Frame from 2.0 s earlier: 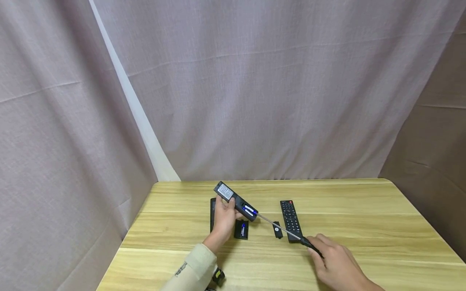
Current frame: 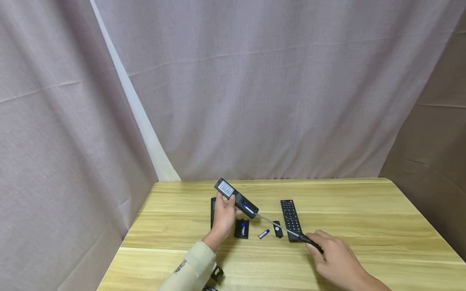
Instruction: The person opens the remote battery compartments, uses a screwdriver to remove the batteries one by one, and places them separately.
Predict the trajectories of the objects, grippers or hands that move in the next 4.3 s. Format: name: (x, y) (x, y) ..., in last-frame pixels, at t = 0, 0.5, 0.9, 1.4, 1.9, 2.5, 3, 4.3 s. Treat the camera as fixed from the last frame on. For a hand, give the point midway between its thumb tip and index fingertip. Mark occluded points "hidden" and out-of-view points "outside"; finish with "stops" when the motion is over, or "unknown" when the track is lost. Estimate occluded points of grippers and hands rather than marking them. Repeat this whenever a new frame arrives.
blue and silver battery: (249, 209) (249, 209) (251, 211) (251, 211) (250, 209) (270, 234) (268, 245) (268, 245)
right hand: (310, 239) (309, 238) (304, 237) (304, 240) (309, 243) (308, 248) (311, 247) unknown

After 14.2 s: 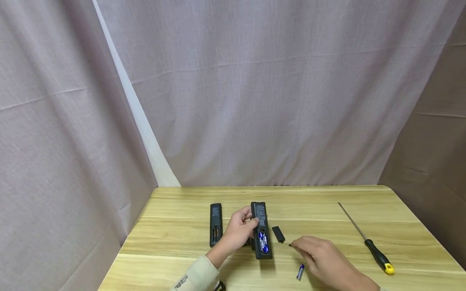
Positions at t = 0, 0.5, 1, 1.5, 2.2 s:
black battery cover: (293, 245) (312, 246) (316, 246) (328, 243) (326, 241)
right hand: (300, 247) (318, 252) (320, 254) (327, 246) (327, 241)

